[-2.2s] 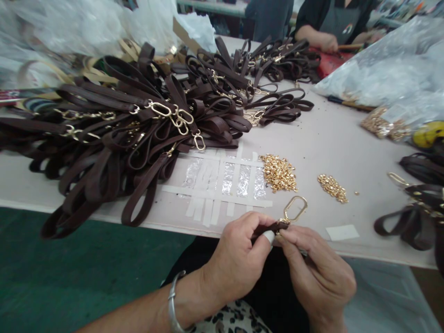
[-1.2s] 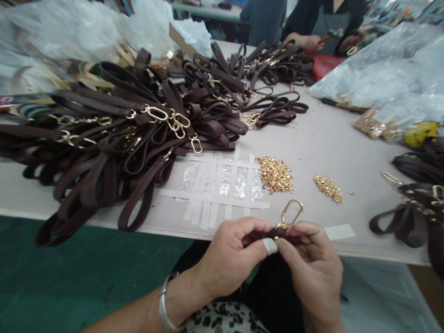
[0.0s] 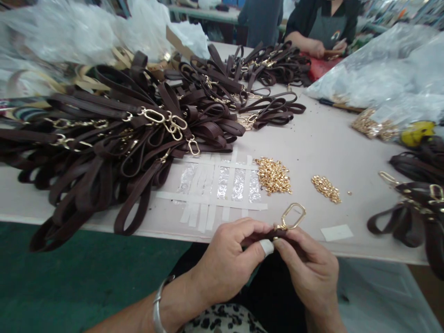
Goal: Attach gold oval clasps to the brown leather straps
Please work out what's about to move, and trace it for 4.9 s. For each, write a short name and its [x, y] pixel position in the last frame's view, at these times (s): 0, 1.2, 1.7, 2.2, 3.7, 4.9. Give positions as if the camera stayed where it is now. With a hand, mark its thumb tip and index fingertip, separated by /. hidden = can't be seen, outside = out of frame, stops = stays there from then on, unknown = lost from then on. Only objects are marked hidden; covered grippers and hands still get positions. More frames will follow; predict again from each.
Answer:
brown leather strap with gold oval clasp: [276, 234] [278, 238] [276, 234] [270, 225] [269, 227] [270, 231]
left hand: [266, 241]/[280, 235] [268, 241]/[281, 237] [265, 240]/[279, 234] [270, 236]/[276, 222] [260, 235]/[271, 229] [258, 236]/[270, 232]
right hand: [274, 242]/[274, 231] [278, 244]/[285, 243] [278, 241]/[287, 230] [277, 232]/[279, 226] [276, 245]/[273, 245] [272, 241]/[282, 237]

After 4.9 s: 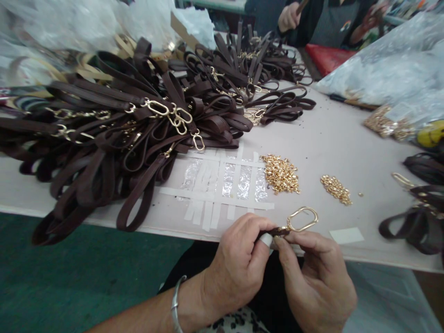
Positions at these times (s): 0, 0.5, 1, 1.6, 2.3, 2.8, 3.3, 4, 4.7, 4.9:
left hand: [266, 237]/[279, 233] [277, 241]/[285, 234] [281, 241]/[286, 237] [276, 237]/[287, 232] [268, 240]/[284, 231] [272, 243]/[285, 235] [277, 246]/[287, 234] [278, 241]/[288, 239] [279, 239]/[285, 235] [279, 235]/[290, 228]
right hand: [281, 243]/[291, 239] [284, 238]/[300, 224] [284, 239]/[297, 226] [284, 241]/[284, 239] [283, 240]/[283, 235] [286, 244]/[285, 242] [284, 241]/[295, 236] [286, 243]/[292, 232] [277, 244]/[276, 226] [280, 243]/[284, 221]

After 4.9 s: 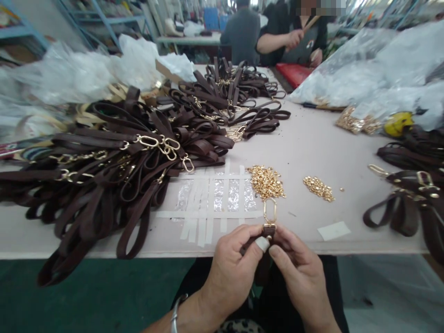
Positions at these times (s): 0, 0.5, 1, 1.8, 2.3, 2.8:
brown leather strap with gold oval clasp: [140, 216] [140, 216] [140, 216] [140, 216] [139, 218] [149, 227]
left hand: [267, 240]/[276, 231] [264, 244]/[278, 233] [263, 242]/[276, 231] [226, 217]/[239, 199] [154, 190]/[155, 182] [168, 212]/[179, 194]
right hand: [271, 247]/[271, 226] [277, 243]/[284, 227] [275, 240]/[282, 226] unknown

